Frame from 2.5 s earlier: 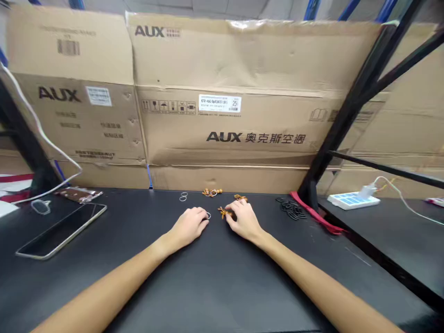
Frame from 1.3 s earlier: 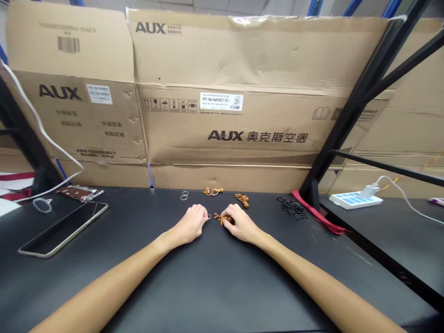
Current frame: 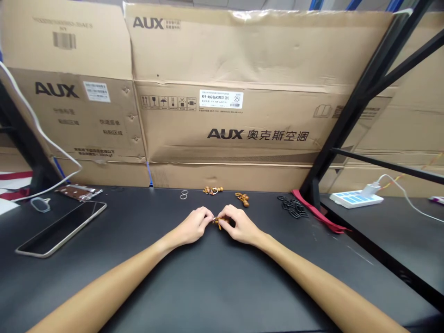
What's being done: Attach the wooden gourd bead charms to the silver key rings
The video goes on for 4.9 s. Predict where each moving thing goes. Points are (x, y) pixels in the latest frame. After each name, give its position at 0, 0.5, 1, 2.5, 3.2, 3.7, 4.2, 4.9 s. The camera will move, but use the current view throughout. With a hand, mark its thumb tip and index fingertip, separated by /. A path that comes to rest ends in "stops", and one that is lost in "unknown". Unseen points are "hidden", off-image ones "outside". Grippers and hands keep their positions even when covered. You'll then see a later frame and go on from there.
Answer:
left hand: (211, 215)/(213, 222) (212, 216)/(213, 222) (212, 216)/(213, 222) (215, 224)/(213, 228) (214, 225)/(213, 226) (212, 222)/(211, 227) stops

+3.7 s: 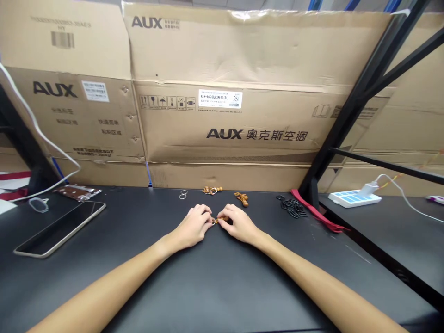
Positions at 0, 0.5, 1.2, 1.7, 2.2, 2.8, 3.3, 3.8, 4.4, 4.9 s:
silver key ring: (213, 222) (212, 222) (212, 223) (212, 224) (214, 194) stops
wooden gourd bead charm: (221, 219) (221, 219) (222, 220) (219, 220) (220, 192) stops
silver key ring: (182, 196) (182, 196) (182, 196) (182, 196) (182, 196) (182, 196) (182, 196) (185, 198) (209, 212) (208, 219)
wooden gourd bead charm: (243, 201) (243, 201) (243, 201) (243, 201) (243, 201) (243, 201) (243, 201) (243, 199) (225, 209) (217, 219)
left hand: (211, 222)/(211, 227) (212, 223)/(210, 227) (211, 222)/(210, 227) (216, 229)/(208, 232) (208, 219)/(206, 209) (208, 220)/(206, 210) (208, 220)/(206, 209) (197, 209)/(189, 201) (206, 220)/(212, 215) (207, 220)/(208, 223)
right hand: (220, 220)/(218, 221) (219, 219)/(218, 220) (217, 222)/(215, 221) (220, 217)/(226, 225) (218, 224)/(217, 209) (218, 224)/(216, 209) (218, 223)/(217, 209) (236, 208)/(241, 201) (231, 213)/(227, 214) (224, 220)/(219, 218)

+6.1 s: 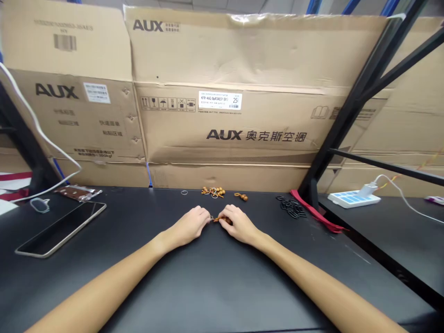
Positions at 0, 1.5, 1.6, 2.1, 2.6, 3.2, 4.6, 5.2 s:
wooden gourd bead charm: (220, 220) (222, 223) (222, 223) (220, 225) (220, 226) (220, 228) (215, 229) (209, 225)

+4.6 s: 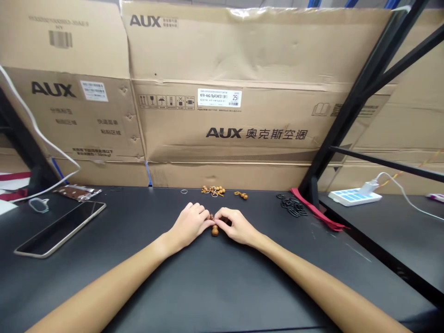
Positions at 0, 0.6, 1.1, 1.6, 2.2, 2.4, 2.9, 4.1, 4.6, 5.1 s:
wooden gourd bead charm: (215, 228) (209, 225) (216, 222) (216, 219) (215, 217) (215, 216) (214, 217) hidden hidden hidden
left hand: (215, 221)/(206, 222) (207, 217)/(212, 217) (209, 214)/(207, 216) (212, 225)/(209, 222) (208, 219)/(207, 223) (210, 221)/(208, 223) (210, 220)/(208, 223) (207, 219)/(205, 208) stops
right hand: (217, 221)/(216, 224) (217, 223)/(216, 226) (214, 225)/(220, 223) (218, 223)/(220, 222) (219, 219)/(220, 219) (219, 219)/(220, 220) (218, 220)/(219, 220) (216, 223)/(216, 209) (219, 219)/(219, 206) unknown

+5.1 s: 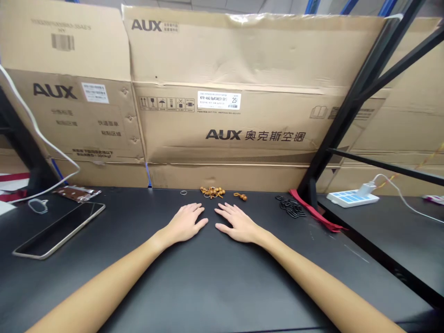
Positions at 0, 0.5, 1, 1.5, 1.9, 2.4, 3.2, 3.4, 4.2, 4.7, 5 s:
silver key ring: (183, 192) (183, 192) (185, 195) (208, 217) (206, 219) (207, 218) (210, 221) (209, 221) (212, 219) hidden hidden
wooden gourd bead charm: (241, 196) (241, 196) (236, 197) (217, 216) stops
left hand: (207, 220)/(205, 210) (207, 219)/(205, 209) (193, 204)/(189, 196) (208, 219)/(212, 220) (206, 217)/(209, 221) (204, 218)/(205, 221) (208, 223)/(204, 224) (209, 220)/(206, 223) (210, 219)/(212, 223) stops

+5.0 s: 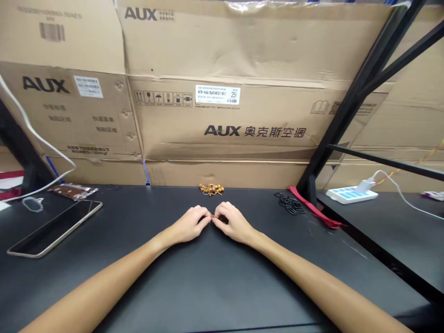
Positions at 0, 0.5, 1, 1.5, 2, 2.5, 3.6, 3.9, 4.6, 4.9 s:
silver key ring: hidden hidden hidden (211, 217) (211, 218) hidden (211, 218) (209, 217) (209, 199) (209, 199)
wooden gourd bead charm: (216, 217) (215, 217) (214, 218) (216, 217) (218, 217) (222, 219) (223, 216) (218, 215) (216, 194) (216, 194)
left hand: (210, 217)/(211, 222) (214, 223)/(209, 227) (211, 221)/(210, 224) (210, 220)/(210, 224) (210, 221)/(211, 224) (210, 221)/(210, 223) (210, 220)/(211, 224) (211, 223)/(206, 224) (205, 218)/(204, 206) (207, 223)/(206, 206)
right hand: (214, 219)/(217, 222) (215, 218)/(219, 221) (215, 219)/(218, 221) (216, 219)/(218, 220) (217, 217)/(219, 218) (215, 221)/(216, 223) (218, 217)/(219, 219) (217, 216)/(224, 221) (215, 222)/(214, 206) (215, 222)/(215, 205)

